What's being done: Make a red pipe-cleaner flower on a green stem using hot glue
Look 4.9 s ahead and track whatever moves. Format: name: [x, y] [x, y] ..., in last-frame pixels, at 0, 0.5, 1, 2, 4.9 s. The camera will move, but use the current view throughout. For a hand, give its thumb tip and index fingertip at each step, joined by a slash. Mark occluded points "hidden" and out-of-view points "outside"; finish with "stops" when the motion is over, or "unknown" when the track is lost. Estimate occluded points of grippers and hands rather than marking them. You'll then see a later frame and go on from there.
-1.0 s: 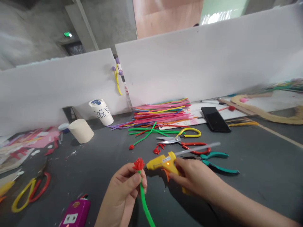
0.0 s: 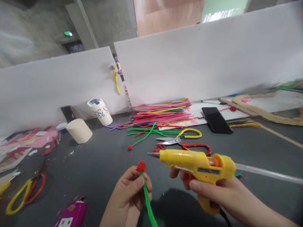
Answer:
red pipe-cleaner flower with green stem: [146, 192] [149, 189] [167, 200] [161, 197] [153, 193]
yellow hot glue gun: [201, 168] [202, 191] [197, 178] [197, 161] hidden
left hand: [149, 177]/[144, 177] [151, 171]/[144, 176] [170, 186]/[161, 189] [157, 177]/[155, 176] [149, 172]/[147, 170]
right hand: [184, 184]/[178, 181] [179, 196]/[189, 210] [174, 180]/[174, 182] [180, 167]/[184, 174] unknown

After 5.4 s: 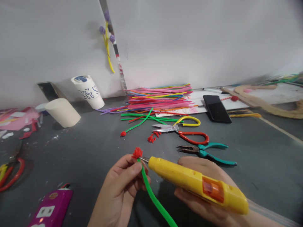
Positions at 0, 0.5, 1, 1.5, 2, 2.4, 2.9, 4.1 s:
red pipe-cleaner flower with green stem: [147, 185] [146, 184] [144, 185] [147, 190] [147, 185] [148, 185] [148, 184] [152, 188]
yellow hot glue gun: hidden [192, 172] [170, 160] [172, 165] stops
small red pipe-cleaner petal: hidden hidden hidden [156, 134] [154, 139] [152, 161] [153, 158] [150, 162]
left hand: [143, 162]/[140, 157] [143, 161]/[141, 157] [142, 164]/[143, 162] [149, 167]/[146, 166] [145, 162]/[145, 160] [146, 162]/[146, 158] [146, 160]/[145, 158] [153, 169]/[153, 164]

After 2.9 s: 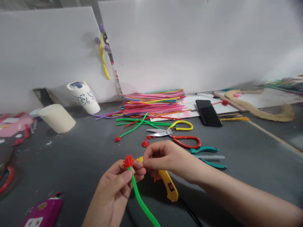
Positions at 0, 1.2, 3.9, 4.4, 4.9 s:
red pipe-cleaner flower with green stem: [136, 190] [140, 195] [144, 216] [137, 208] [139, 204]
left hand: [135, 167]/[135, 164] [143, 175]/[143, 170] unknown
right hand: [143, 164]/[145, 166] [141, 166]/[144, 173] [146, 199]/[143, 198] [146, 186]/[144, 190] [146, 179]/[145, 187]

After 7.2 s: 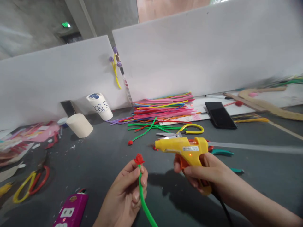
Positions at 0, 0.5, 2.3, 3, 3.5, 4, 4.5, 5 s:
red pipe-cleaner flower with green stem: [141, 189] [147, 188] [149, 188] [151, 188] [137, 187] [139, 188] [142, 187] [145, 187]
yellow hot glue gun: [188, 151] [196, 179] hidden [182, 177] [169, 170] [172, 171] stops
small red pipe-cleaner petal: hidden hidden hidden hidden hidden [159, 144] [156, 148] [156, 156]
left hand: [143, 169]/[141, 176] [146, 166]/[144, 167] [150, 168]/[146, 164] [148, 165]/[145, 166] [142, 170]/[141, 178] [144, 167]/[143, 170] [145, 167]/[144, 173] [148, 168]/[146, 165]
right hand: [181, 172]/[176, 171] [181, 190]/[192, 197] unknown

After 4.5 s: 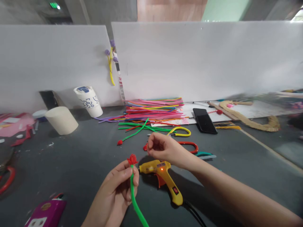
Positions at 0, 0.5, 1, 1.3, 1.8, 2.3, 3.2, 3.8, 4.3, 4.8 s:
red pipe-cleaner flower with green stem: [132, 189] [136, 190] [134, 191] [135, 190] [142, 193] [143, 194] [143, 194] [144, 194] [145, 195] [150, 200]
small red pipe-cleaner petal: [147, 148] [148, 157] [144, 165] [145, 163] [144, 169] [143, 168] [143, 169] hidden hidden hidden
left hand: [136, 168]/[135, 174] [139, 169]/[138, 165] [138, 169]/[135, 173] [140, 169]/[137, 170] [143, 172]/[143, 166] [145, 175]/[143, 168] [145, 175]/[144, 171] [146, 174]/[145, 175] [147, 177]/[145, 177] [147, 183]/[146, 188]
right hand: [148, 153]/[148, 151] [148, 155]/[148, 154] [148, 151]/[155, 161] [148, 163]/[146, 164] [150, 167]/[151, 173] [147, 167]/[147, 174] [147, 171]/[146, 174] [148, 171]/[146, 176] [149, 172]/[148, 178] [153, 172]/[149, 170]

